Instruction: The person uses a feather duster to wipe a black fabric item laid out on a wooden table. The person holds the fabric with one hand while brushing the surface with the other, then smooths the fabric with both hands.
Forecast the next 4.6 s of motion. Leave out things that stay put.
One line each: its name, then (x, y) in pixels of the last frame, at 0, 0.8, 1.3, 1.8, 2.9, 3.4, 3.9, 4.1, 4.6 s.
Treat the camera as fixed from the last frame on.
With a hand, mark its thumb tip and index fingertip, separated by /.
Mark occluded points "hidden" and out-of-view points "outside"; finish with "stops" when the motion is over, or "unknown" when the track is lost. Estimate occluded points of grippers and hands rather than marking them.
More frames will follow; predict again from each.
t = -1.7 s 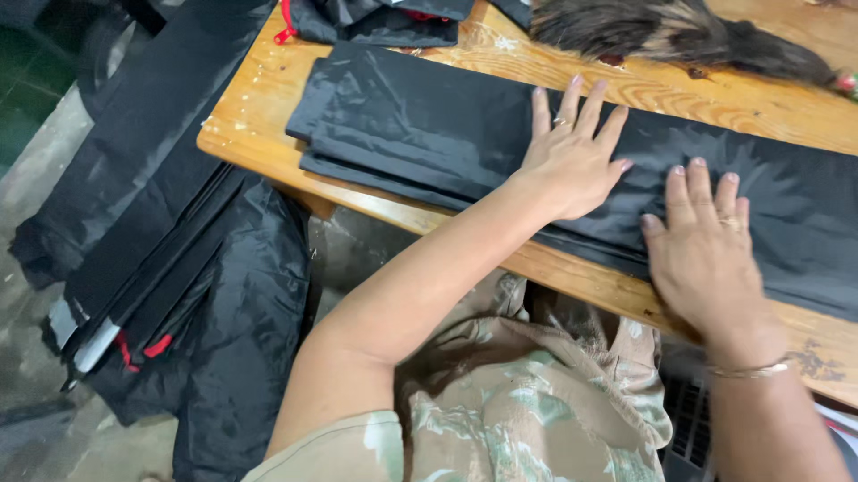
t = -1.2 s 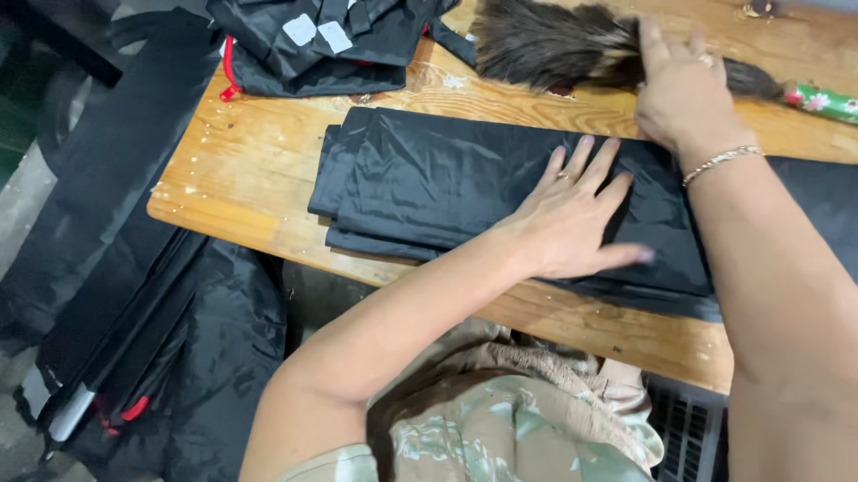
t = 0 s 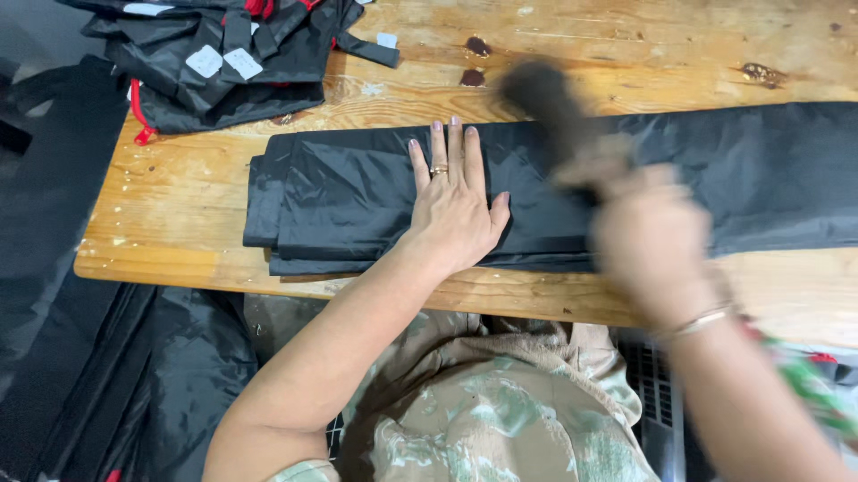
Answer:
feather duster with green floral handle: (617, 194) (590, 210) (702, 176) (811, 190) (632, 132) (655, 170) (508, 200) (586, 183) (506, 200)
black folded rain pants: (603, 187) (603, 190) (616, 194) (616, 157) (634, 115) (631, 144) (618, 156) stops
left hand: (506, 197)/(471, 131) (513, 216)/(477, 136) (524, 258)/(540, 198) (536, 82)/(555, 72) (563, 117)/(534, 63) (571, 195)/(542, 143) (506, 165)/(476, 115) (502, 161)/(470, 115) (507, 139)/(449, 88)
right hand: (629, 215)/(596, 180) (593, 220)/(582, 203) (711, 185)/(708, 137) (800, 179)/(828, 97) (641, 135)/(632, 87) (660, 176)/(650, 138) (519, 199)/(498, 154) (598, 177)/(581, 139) (517, 200)/(514, 194)

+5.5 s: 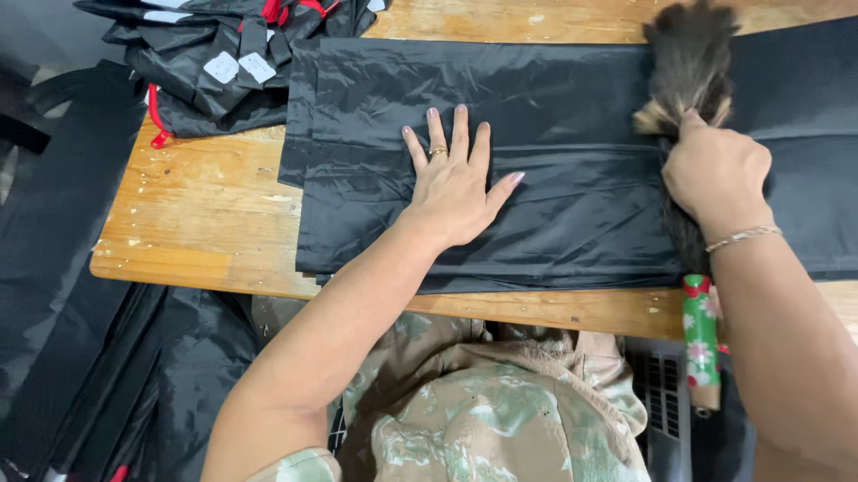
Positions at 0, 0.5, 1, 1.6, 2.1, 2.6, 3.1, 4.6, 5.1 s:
feather duster with green floral handle: (686, 167) (662, 200) (628, 218) (591, 215) (595, 219) (735, 185) (713, 197) (533, 196) (754, 203)
black folded rain pants: (623, 163) (580, 175) (549, 186) (546, 187) (552, 187) (553, 184) (557, 179) (681, 188) (682, 181)
left hand: (518, 170)/(482, 126) (468, 201)/(438, 146) (527, 204)/(502, 141) (527, 210)/(511, 153) (546, 197)/(500, 129) (549, 189)/(501, 128) (520, 209)/(469, 146) (501, 176)/(441, 114) (514, 206)/(469, 140)
right hand: (676, 137)/(674, 123) (663, 181)/(656, 153) (637, 190)/(620, 160) (604, 202)/(586, 164) (611, 204)/(596, 191) (739, 184)/(736, 170) (716, 188)/(705, 164) (519, 187)/(525, 181) (754, 200)/(753, 183)

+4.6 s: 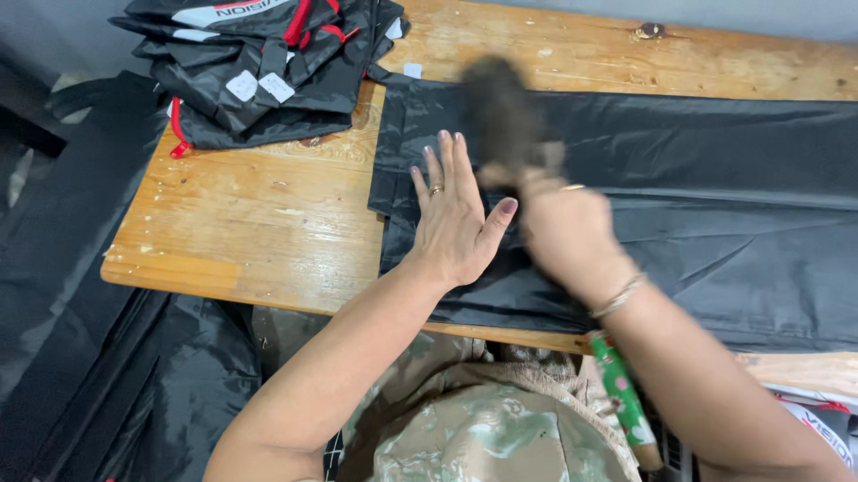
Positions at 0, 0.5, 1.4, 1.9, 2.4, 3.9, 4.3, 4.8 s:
feather duster with green floral handle: (543, 221) (758, 238) (617, 267) (757, 261) (709, 238) (711, 203) (653, 217) (616, 244)
black folded rain pants: (690, 221) (690, 214) (690, 216) (687, 215) (671, 214) (665, 208) (623, 216) (641, 225)
left hand: (517, 201)/(459, 140) (526, 230)/(483, 164) (538, 247)/(507, 177) (533, 250)/(503, 185) (533, 249)/(501, 185) (533, 261)/(498, 190) (483, 267)/(453, 194) (581, 170)/(548, 109)
right hand: (530, 211)/(535, 206) (758, 235)/(756, 218) (622, 259)/(614, 238) (749, 256)/(751, 229) (704, 221)/(698, 206) (705, 196)/(698, 179) (659, 196)/(646, 195) (615, 230)/(608, 216)

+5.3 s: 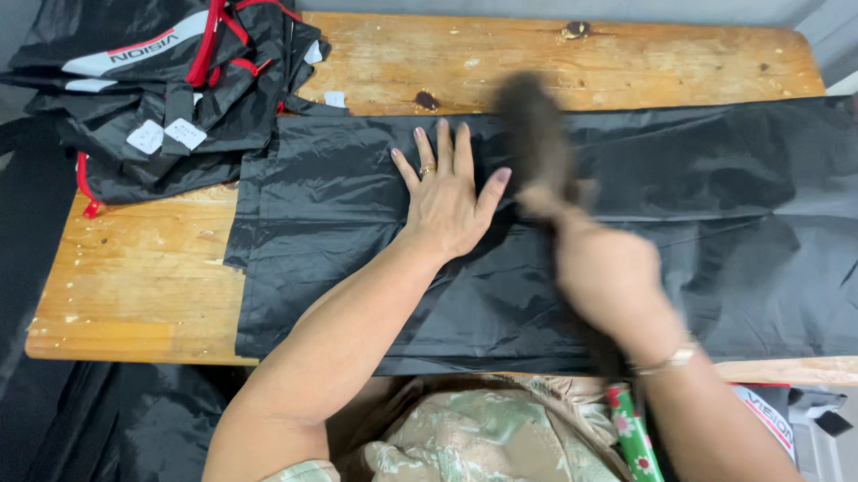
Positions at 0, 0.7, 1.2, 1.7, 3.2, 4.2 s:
feather duster with green floral handle: (570, 248) (512, 254) (588, 255) (654, 256) (678, 250) (580, 264)
black folded rain pants: (570, 234) (567, 237) (572, 238) (575, 242) (488, 253) (486, 259)
left hand: (505, 172)/(459, 130) (503, 175)/(449, 122) (510, 196)/(465, 142) (443, 170)/(439, 115) (544, 211)/(493, 160) (557, 209)/(493, 152)
right hand: (576, 244)/(571, 227) (503, 247)/(504, 247) (594, 245)/(583, 229) (662, 256)/(662, 217) (672, 244)/(672, 220) (581, 255)/(574, 234)

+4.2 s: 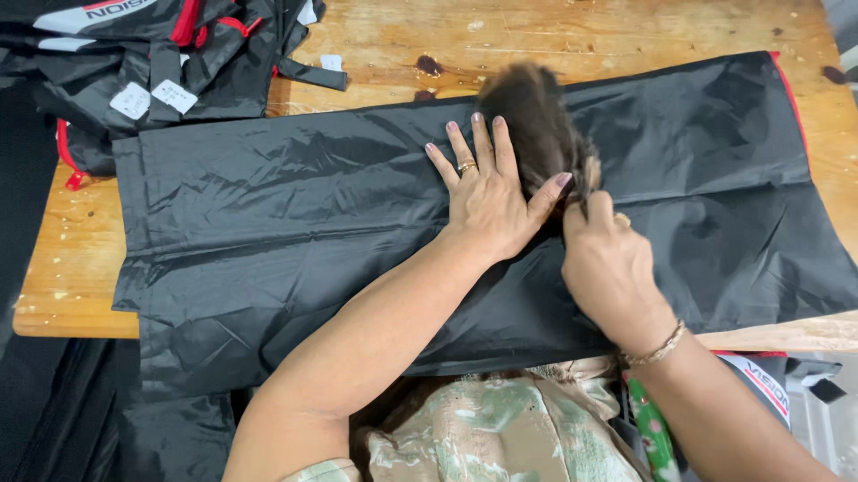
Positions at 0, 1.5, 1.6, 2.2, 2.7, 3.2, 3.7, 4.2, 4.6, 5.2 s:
feather duster with green floral handle: (586, 234) (658, 219) (705, 208) (571, 235) (495, 262) (576, 217) (509, 213) (474, 212) (516, 229) (622, 241)
black folded rain pants: (489, 230) (538, 222) (584, 218) (579, 223) (576, 219) (580, 214) (570, 213) (566, 218) stops
left hand: (564, 177)/(497, 119) (536, 138)/(496, 116) (509, 143)/(475, 121) (456, 169)/(402, 107) (443, 156)/(392, 99) (491, 247)/(440, 186) (499, 283)/(477, 227) (501, 291)/(472, 225) (498, 293)/(463, 219) (483, 278)/(431, 198)
right hand: (587, 225)/(580, 204) (659, 207)/(657, 203) (703, 205)/(706, 192) (575, 222)/(566, 223) (504, 267)/(487, 255) (570, 234)/(571, 178) (525, 227)/(472, 198) (468, 211)/(420, 205) (513, 221)/(479, 206) (623, 233)/(603, 205)

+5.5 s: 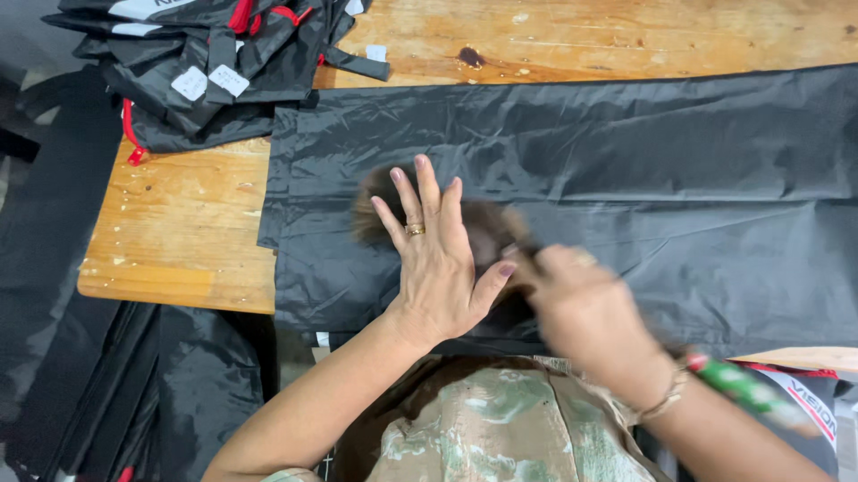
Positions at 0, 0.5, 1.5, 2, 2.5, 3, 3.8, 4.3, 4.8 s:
feather duster with green floral handle: (550, 281) (584, 267) (595, 135) (647, 108) (642, 187) (601, 217) (574, 143) (608, 189) (668, 226)
black folded rain pants: (603, 214) (613, 215) (626, 216) (641, 197) (644, 207) (639, 210) stops
left hand: (510, 261)/(454, 176) (502, 270)/(461, 206) (528, 299)/(500, 249) (538, 293)/(517, 225) (515, 288)/(517, 266) (503, 233)/(476, 183) (512, 264)/(464, 164) (525, 261)/(475, 171) (549, 182)/(465, 141)
right hand: (554, 282)/(528, 258) (575, 255)/(548, 235) (557, 133)/(563, 63) (636, 102)/(640, 78) (640, 197)/(606, 141) (573, 224)/(547, 192) (535, 149)/(517, 128) (574, 184)/(564, 155) (639, 211)/(654, 171)

